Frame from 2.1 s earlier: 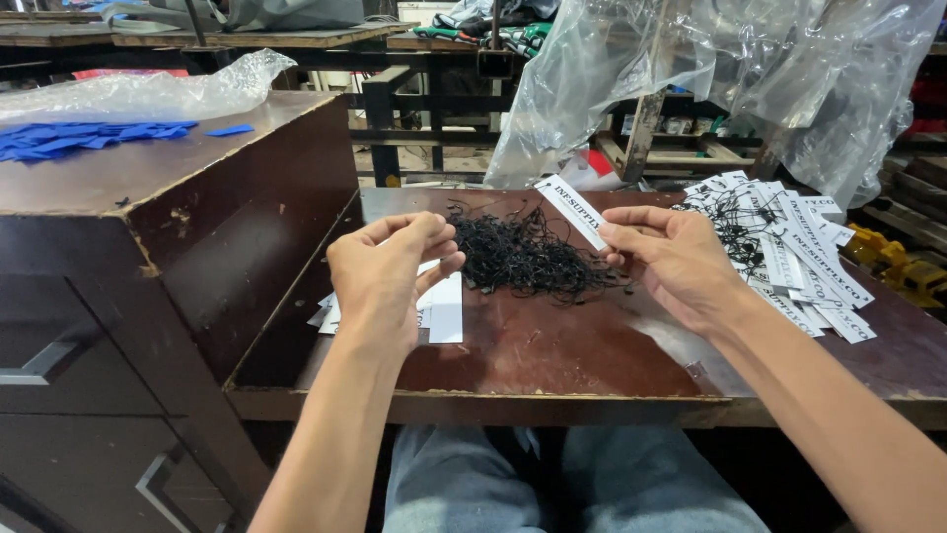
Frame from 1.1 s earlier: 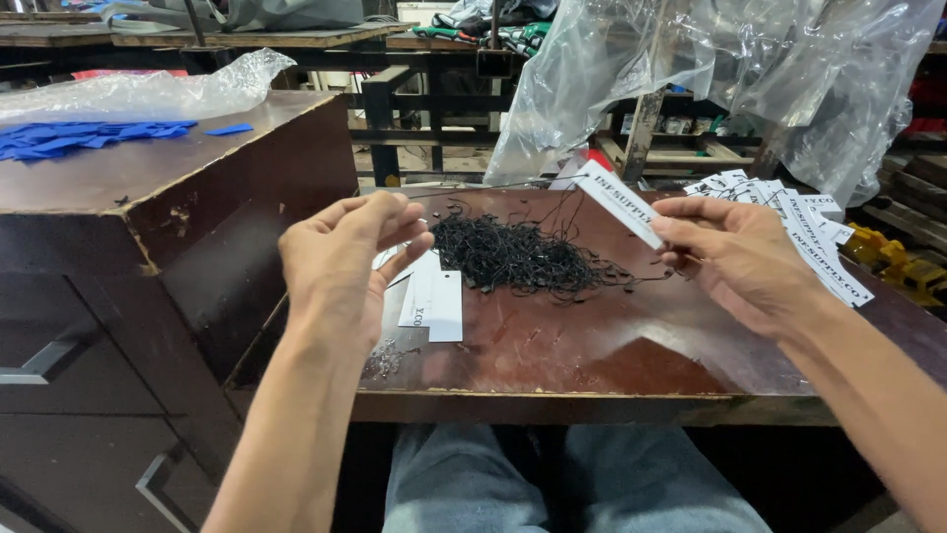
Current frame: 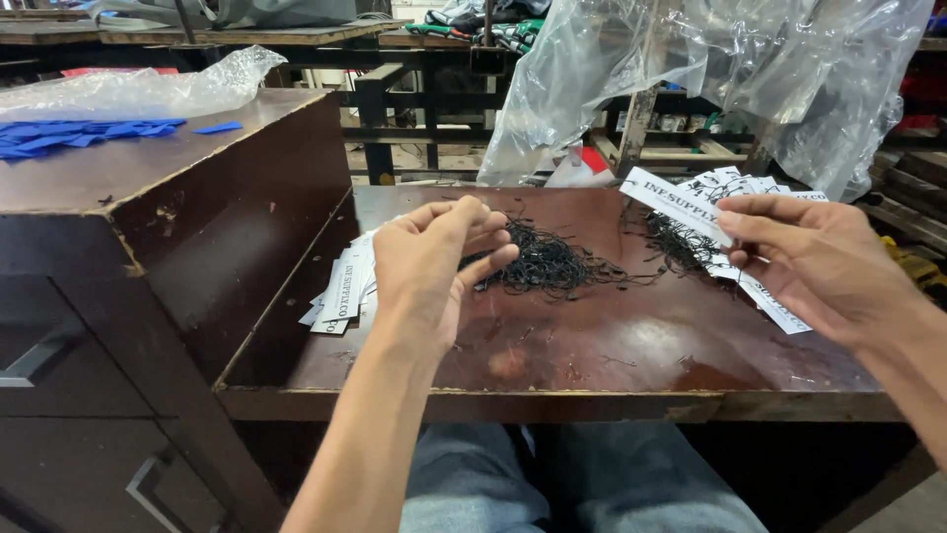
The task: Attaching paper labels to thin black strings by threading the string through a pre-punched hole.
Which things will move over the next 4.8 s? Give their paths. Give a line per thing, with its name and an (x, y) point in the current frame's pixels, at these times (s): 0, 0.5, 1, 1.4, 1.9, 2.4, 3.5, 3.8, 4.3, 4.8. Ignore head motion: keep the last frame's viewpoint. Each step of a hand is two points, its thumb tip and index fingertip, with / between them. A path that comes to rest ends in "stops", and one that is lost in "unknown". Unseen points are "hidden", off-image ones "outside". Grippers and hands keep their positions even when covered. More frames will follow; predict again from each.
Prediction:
white printed paper label: (678, 204) (640, 193) (654, 190) (686, 193) (798, 182) (804, 233) stops
white printed paper label: hidden hidden hidden hidden hidden hidden hidden (374, 267) (412, 260) (443, 276)
thin black string: (562, 187) (571, 199) (599, 190) hidden hidden hidden hidden hidden hidden hidden
left hand: (484, 205)/(488, 211) (538, 208)/(550, 216) (501, 231)/(510, 240) (508, 246)/(516, 255) (650, 296)/(639, 295) (524, 264)/(529, 266) (337, 282)/(315, 225) (375, 289)/(320, 228) (411, 262)/(403, 247) (432, 267)/(404, 242)
right hand: (725, 224)/(717, 213) (681, 209)/(674, 196) (695, 208)/(688, 195) (720, 215)/(721, 201) (831, 195)/(838, 195) (804, 212)/(816, 220) (655, 278)/(647, 271) (667, 279)/(657, 280) (707, 271)/(690, 265) (643, 287)/(637, 295)

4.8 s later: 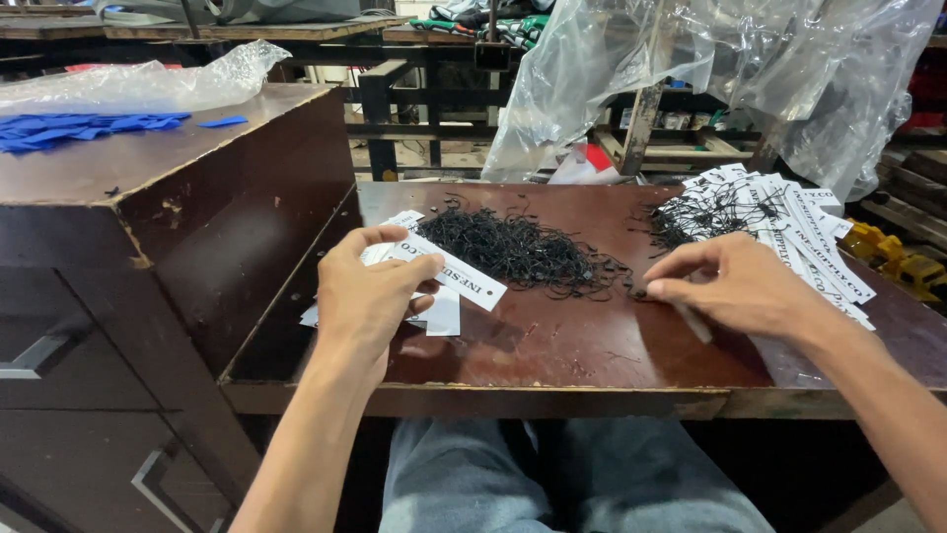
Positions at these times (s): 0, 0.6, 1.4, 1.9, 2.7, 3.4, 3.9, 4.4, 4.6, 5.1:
white printed paper label: (448, 271) (480, 283) (531, 306) (518, 267) (517, 268) (521, 281) (539, 294) (522, 329) (522, 314) (505, 281)
thin black string: (639, 292) (642, 300) (610, 283) (576, 285) (573, 286) (571, 287) (562, 291) (553, 280) (531, 268) (477, 243)
left hand: (438, 262)/(410, 237) (468, 266)/(451, 243) (527, 280)/(512, 254) (532, 277)/(476, 242) (527, 277)/(488, 250) (505, 271)/(501, 241) (550, 298)/(563, 290) (538, 287)/(553, 287) (523, 276)/(526, 263) (479, 256)/(477, 250)
right hand: (649, 284)/(643, 292) (662, 300)/(658, 310) (614, 293)/(615, 279) (585, 283)/(568, 273) (580, 284)/(558, 272) (569, 297)/(559, 285) (570, 310)/(534, 291) (553, 293)/(533, 262) (530, 290)/(533, 258) (541, 320)/(539, 307)

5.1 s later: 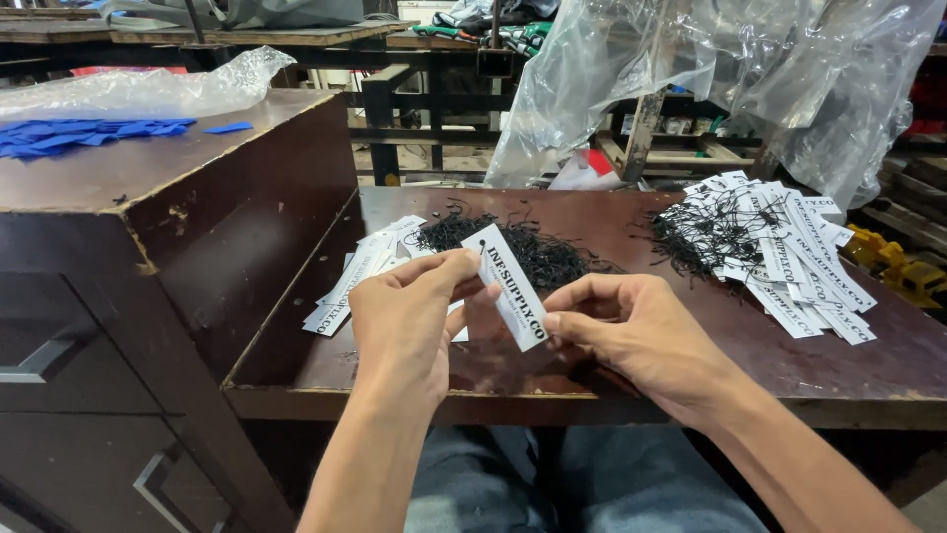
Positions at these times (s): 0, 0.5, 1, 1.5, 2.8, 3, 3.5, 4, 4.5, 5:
white printed paper label: (507, 287) (548, 274) (559, 270) (598, 247) (771, 240) (799, 239) stops
white printed paper label: hidden (451, 305) (451, 305) (451, 305) (451, 305) (451, 305) (451, 305) (451, 305) (417, 289) (392, 285)
thin black string: (479, 249) (492, 243) (481, 241) (496, 229) hidden hidden hidden hidden hidden hidden
pile of black strings: (511, 250) (511, 250) (511, 250) (511, 250) (511, 250) (511, 250) (469, 253) (468, 255) (474, 248) (474, 248)
left hand: (482, 261)/(479, 256) (453, 258)/(445, 255) (420, 260)/(409, 254) (410, 256)/(406, 262) (538, 330)/(534, 332) (538, 328)/(534, 331) (437, 299)/(439, 288) (399, 282)/(380, 271) (415, 315)/(409, 294) (375, 312)/(379, 293)
right hand: (543, 326)/(540, 313) (581, 306)/(577, 295) (595, 303)/(587, 292) (633, 279)/(626, 271) (785, 227)/(793, 221) (604, 264)/(611, 240) (515, 244)/(499, 225) (539, 272)/(501, 258) (594, 254)/(577, 242) (546, 289)/(536, 274)

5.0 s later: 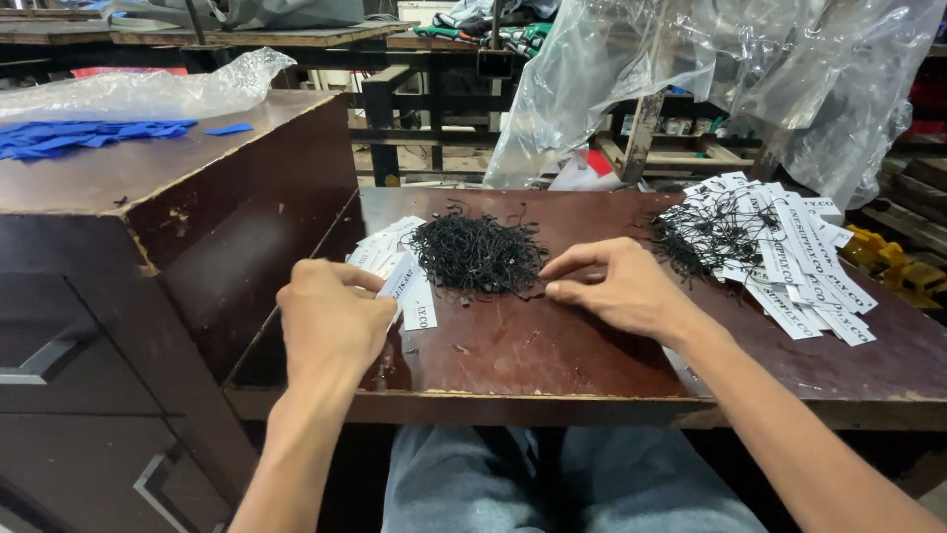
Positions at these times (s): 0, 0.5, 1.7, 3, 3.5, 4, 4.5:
white printed paper label: (394, 287) (398, 267) (532, 313) (520, 336) (513, 337) (490, 297) (527, 294)
thin black string: (537, 289) (557, 275) (561, 267) (535, 274) (513, 275) (458, 255) (456, 260)
left hand: (376, 314)/(379, 295) (410, 295)/(409, 274) (520, 304)/(512, 255) (529, 289)/(532, 270) (506, 283)/(504, 273) (466, 255)/(458, 254) (426, 261)/(417, 260)
right hand: (546, 291)/(536, 276) (569, 265)/(565, 271) (543, 262)/(524, 272) (530, 272)/(513, 292) (520, 282)/(506, 293) (511, 328)/(512, 310) (557, 314)/(554, 294)

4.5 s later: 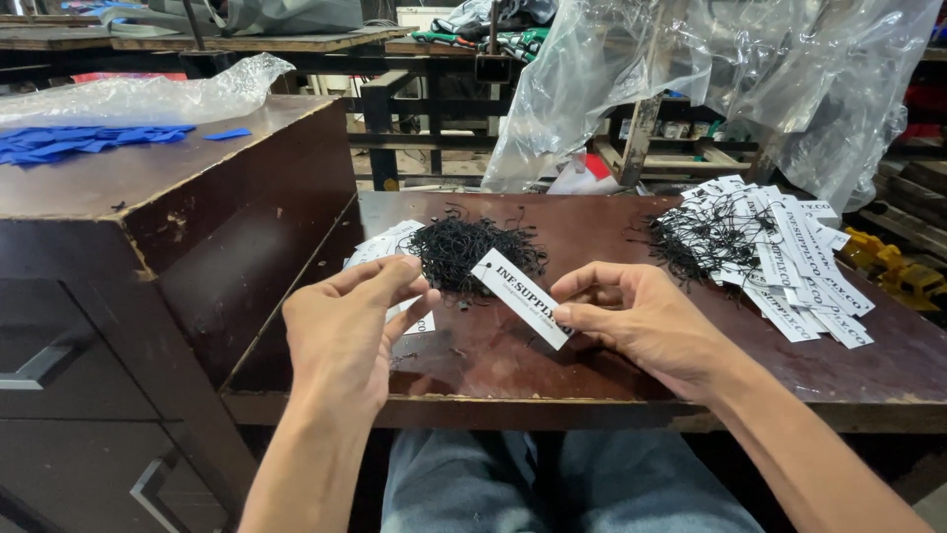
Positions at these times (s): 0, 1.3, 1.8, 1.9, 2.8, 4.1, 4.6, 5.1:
white printed paper label: (524, 299) (635, 244) (804, 218) (798, 224) hidden (788, 234) stops
white printed paper label: hidden hidden hidden hidden (410, 287) (392, 283) (412, 274) (436, 286)
thin black string: (454, 265) (578, 223) (756, 202) (753, 207) hidden hidden hidden hidden
left hand: (424, 265)/(415, 264) (462, 305)/(459, 302) (488, 331)/(492, 340) (487, 334)/(491, 339) (434, 298)/(409, 293) (358, 297)/(352, 281) (376, 268)/(368, 253) (403, 271)/(396, 245)
right hand: (555, 318)/(552, 298) (666, 276)/(659, 259) (820, 226)/(833, 222) (813, 234)/(827, 226) (689, 243)/(691, 238) (550, 306)/(550, 305) (513, 265)/(501, 255) (558, 267)/(540, 263)

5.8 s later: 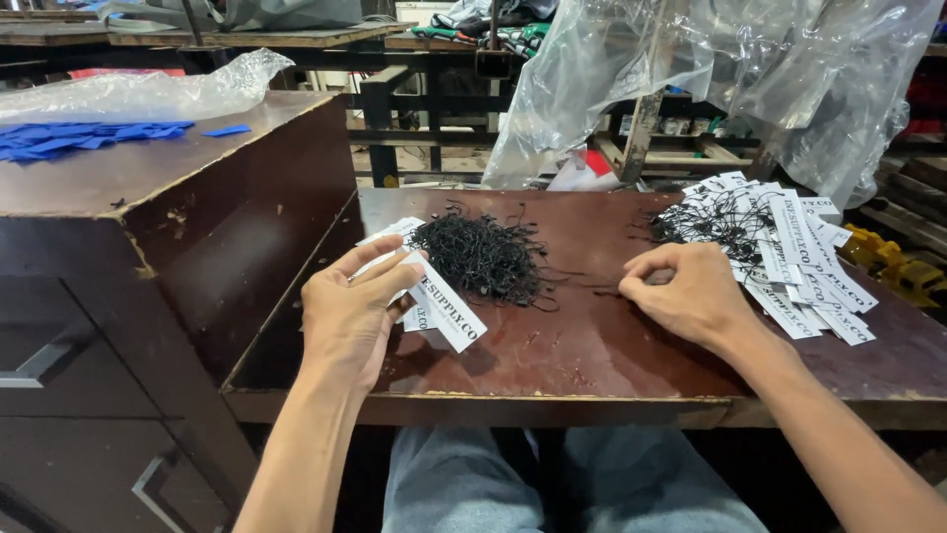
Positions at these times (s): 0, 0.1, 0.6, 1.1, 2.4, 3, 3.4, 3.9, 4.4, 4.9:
white printed paper label: (441, 303) (439, 303) (454, 310) (471, 308) (563, 312) (567, 313) (574, 315) (561, 318) (528, 298) (553, 253)
thin black string: (586, 278) (588, 276) (559, 272) (579, 267) (538, 265) (536, 269) (539, 273) (531, 270) (497, 265) (487, 237)
left hand: (429, 272)/(408, 243) (432, 276)/(409, 241) (437, 279)/(417, 245) (454, 281)/(441, 259) (533, 282)/(539, 253) (534, 277)/(527, 262) (536, 283)/(539, 265) (527, 279)/(534, 269) (493, 267)/(499, 256) (458, 257)/(461, 243)
right hand: (625, 286)/(625, 289) (634, 280)/(631, 285) (577, 277)/(572, 271) (584, 252)/(588, 260) (550, 265)/(536, 260) (551, 273)/(543, 260) (548, 277)/(539, 267) (541, 278)/(533, 263) (536, 285)/(526, 262) (583, 275)/(578, 261)

